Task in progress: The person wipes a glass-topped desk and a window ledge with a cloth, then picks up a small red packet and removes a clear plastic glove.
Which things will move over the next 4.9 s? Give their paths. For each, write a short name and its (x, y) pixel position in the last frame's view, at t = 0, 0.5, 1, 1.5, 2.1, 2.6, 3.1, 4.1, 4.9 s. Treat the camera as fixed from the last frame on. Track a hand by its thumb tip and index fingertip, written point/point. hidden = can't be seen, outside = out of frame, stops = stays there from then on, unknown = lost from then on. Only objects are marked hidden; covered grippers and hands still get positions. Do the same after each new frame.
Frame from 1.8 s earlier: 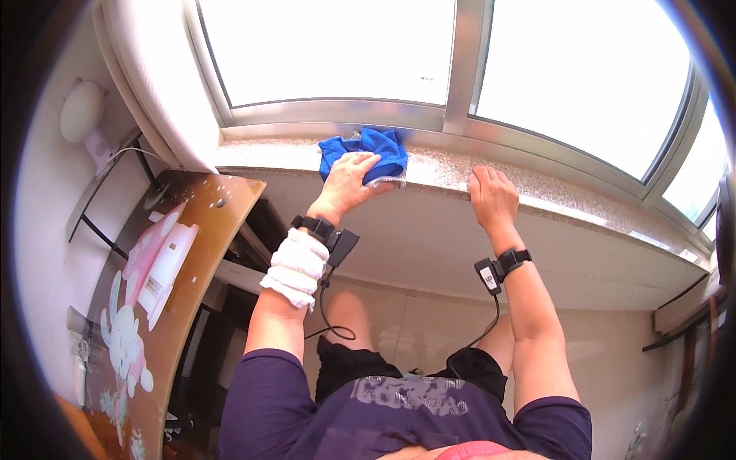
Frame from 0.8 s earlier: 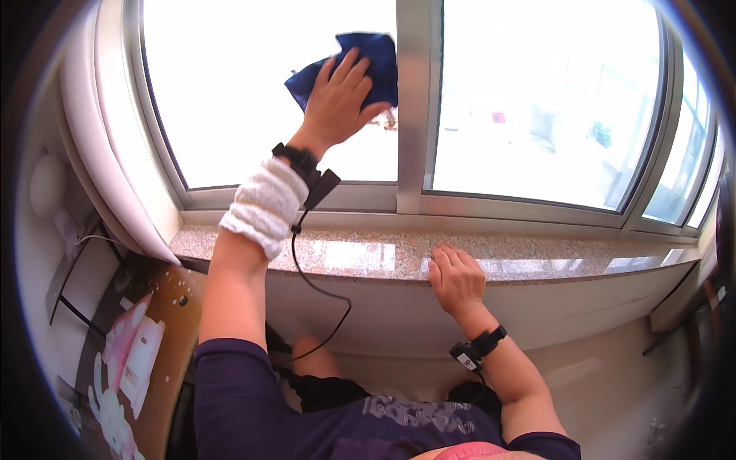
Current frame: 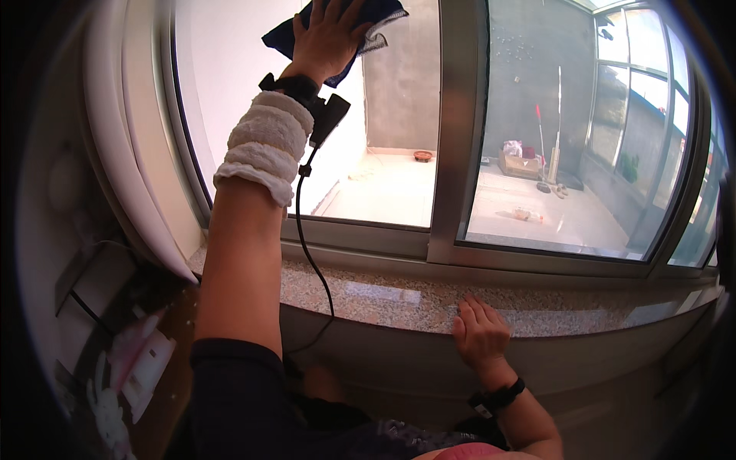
blue cloth with gray mesh backing: (331, 32) (318, 177) (276, 82) (268, 168) (224, 106) (242, 160) (378, 112) (431, 244) (458, 133)
left hand: (370, 30)/outside (335, 213)/(343, 179) (301, 95)/(293, 60) (293, 163)/(260, 147) (241, 95)/(216, 84) (261, 152)/(235, 150) (405, 154)/(405, 110) (412, 275)/(443, 254) (452, 179)/(460, 124)
right hand: (459, 317)/(464, 302) (462, 317)/(468, 302) (466, 317)/(470, 303) (468, 316)/(472, 302) (473, 319)/(477, 306) (476, 318)/(480, 306) (467, 315)/(471, 303) (456, 318)/(467, 302) (444, 160)/(467, 119)

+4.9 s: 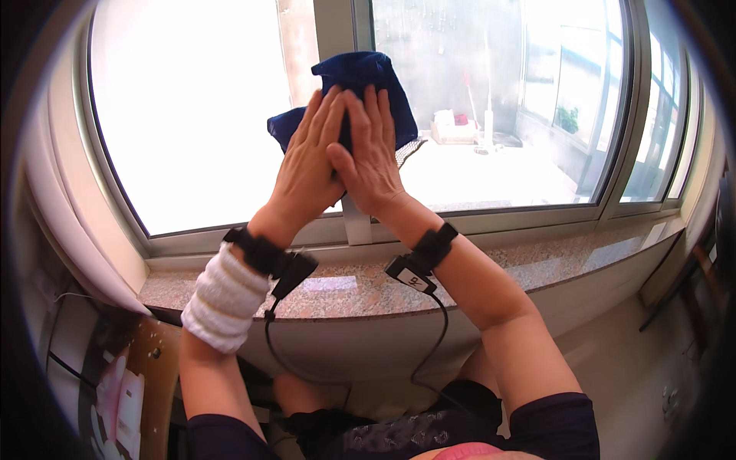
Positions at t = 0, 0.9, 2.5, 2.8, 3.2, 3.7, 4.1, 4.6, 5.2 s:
blue cloth with gray mesh backing: (348, 109) (460, 37) (394, 132) (542, 113) (593, 151) (456, 130) (387, 186) (523, 180) (565, 215)
left hand: (354, 157)/(348, 100) (355, 340)/(366, 307) (377, 338)/(361, 302) (372, 339)/(356, 302) (374, 339)/(355, 302) (385, 339)/(359, 302) (380, 341)/(356, 300) (367, 340)/(350, 300) (375, 337)/(353, 299)
right hand: (337, 140)/(357, 93) (460, 23)/outside (388, 165)/(378, 130) (514, 139)/(520, 107) (574, 160)/(585, 135) (454, 166)/(445, 129) (389, 210)/(367, 186) (513, 206)/(501, 183) (568, 225)/(559, 207)

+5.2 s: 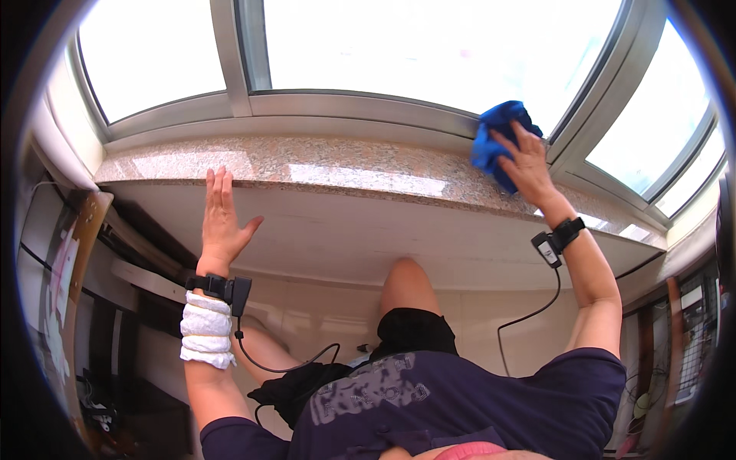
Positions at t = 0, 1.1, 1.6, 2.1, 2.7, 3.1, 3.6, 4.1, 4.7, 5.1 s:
blue cloth with gray mesh backing: (506, 143) (338, 159) (539, 186) (491, 191) (633, 15) (570, 63) (566, 83) (591, 63) (523, 181) (566, 195)
left hand: (253, 217)/(227, 172) (241, 216)/(220, 173) (228, 213)/(215, 173) (382, 218)/(396, 175) (393, 215)/(390, 178) (399, 209)/(389, 176) (395, 211)/(385, 180) (391, 208)/(385, 176) (452, 220)/(457, 179) (441, 218)/(446, 175)
right hand: (507, 155)/(500, 131) (333, 180)/(321, 158) (531, 199)/(525, 180) (493, 206)/(491, 186) unknown

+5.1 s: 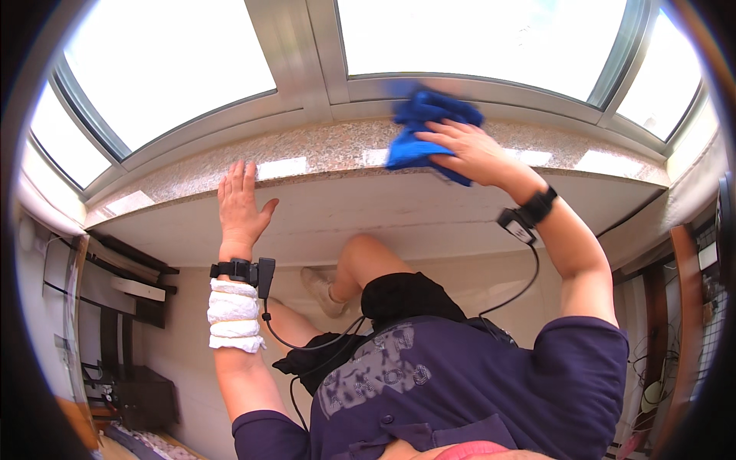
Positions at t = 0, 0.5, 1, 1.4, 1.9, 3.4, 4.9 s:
blue cloth with gray mesh backing: (435, 133) (461, 136) (359, 5) outside (392, 75) outside hidden
left hand: (274, 199)/(255, 160) (274, 199)/(251, 164) (273, 198)/(254, 171) (274, 199)/(256, 172) (268, 199)/(254, 171) (338, 204)/(321, 163) (336, 205)/(310, 165)
right hand: (437, 160)/(426, 134) (458, 159)/(454, 137) (399, 10)/outside outside (417, 90)/(398, 84) outside unknown

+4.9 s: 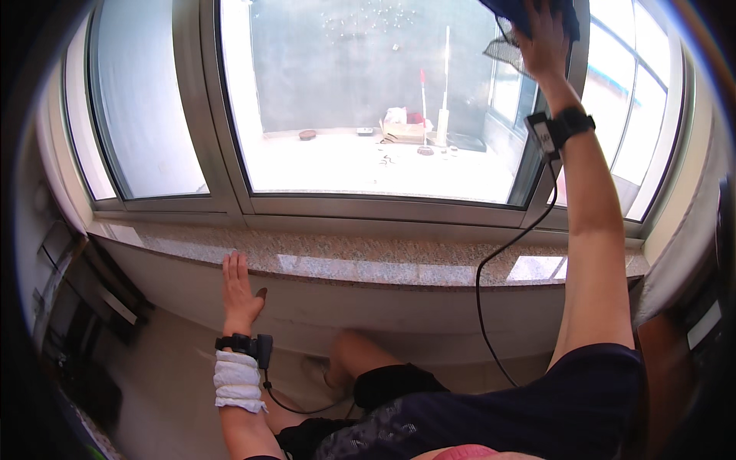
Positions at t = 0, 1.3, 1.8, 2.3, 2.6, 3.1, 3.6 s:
blue cloth with gray mesh backing: (529, 21) (477, 210) (463, 246) (282, 234) (328, 246) (542, 248) (499, 246)
left hand: (262, 292)/(242, 254) (260, 285)/(245, 248) (266, 283)/(248, 247) (266, 279)/(253, 245) (255, 281)/(246, 246) (262, 283)/(249, 246) (341, 286)/(351, 253)
right hand: (517, 33)/outside (497, 212)/(476, 203) (453, 266)/(463, 237) (279, 264)/(275, 243) (330, 274)/(317, 254) (532, 261)/(533, 246) (494, 270)/(491, 249)

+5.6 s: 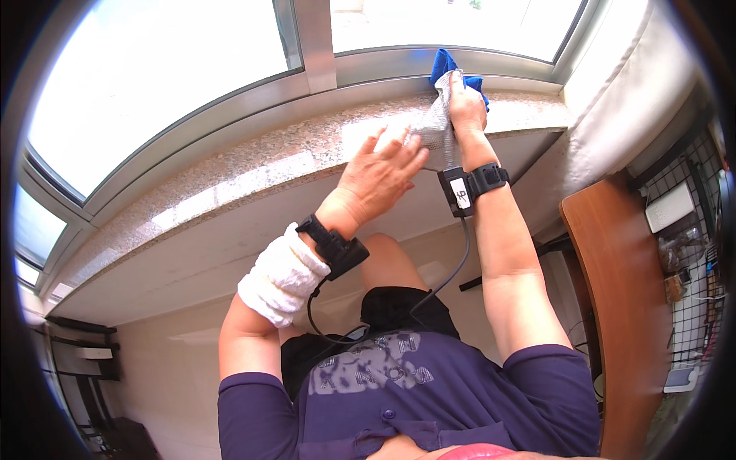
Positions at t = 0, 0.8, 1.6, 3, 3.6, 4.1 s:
blue cloth with gray mesh backing: (451, 92) (354, 120) (538, 105) (377, 39) (403, 58) (516, 50)
left hand: (409, 185)/(426, 155) (350, 192)/(346, 143) (278, 201)/(270, 152) (287, 193)/(278, 150) (277, 198)/(274, 151) (273, 197)/(273, 150)
right hand: (456, 70)/(453, 90) (352, 133)/(351, 116) (517, 98)/(527, 101) (373, 53)/(372, 49) (411, 66)/(403, 64) (525, 49)/(529, 44)

